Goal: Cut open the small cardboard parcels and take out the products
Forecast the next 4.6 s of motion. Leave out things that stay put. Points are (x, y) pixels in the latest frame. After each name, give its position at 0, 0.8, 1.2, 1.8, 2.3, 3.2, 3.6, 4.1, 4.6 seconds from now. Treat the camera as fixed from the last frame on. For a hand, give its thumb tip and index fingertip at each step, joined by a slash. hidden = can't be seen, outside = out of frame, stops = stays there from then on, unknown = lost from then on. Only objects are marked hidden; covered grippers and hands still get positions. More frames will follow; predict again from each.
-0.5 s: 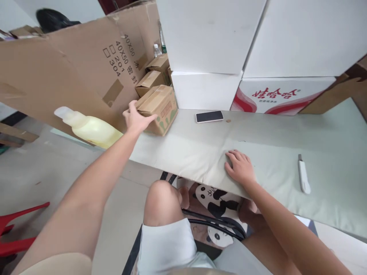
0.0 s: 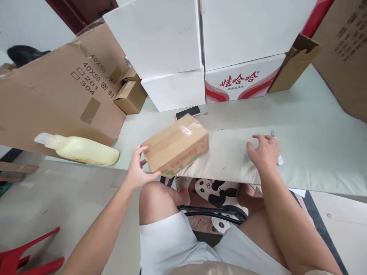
small taped cardboard parcel with green print: (176, 146) (226, 143) (230, 141) (231, 143) (233, 147) (230, 146) (230, 146) (226, 147) (229, 142)
white utility knife: (278, 151) (270, 131) (337, 131) (310, 134) (299, 151) (307, 145) (264, 145) (291, 138) (291, 138)
left hand: (160, 171)/(148, 148) (199, 142)/(196, 130) (205, 136)/(205, 120) (217, 138)/(223, 125) (217, 139)/(221, 129) (217, 137)/(221, 125) (205, 141)/(206, 142) (192, 148)/(185, 142) (201, 150)/(196, 153)
right hand: (248, 142)/(251, 137) (265, 136)/(269, 126) (309, 120)/(299, 122) (290, 124)/(275, 122) (259, 143)/(257, 148) (274, 140)/(274, 146) (263, 141)/(261, 135) (269, 142)/(264, 150) (244, 158)/(239, 136)

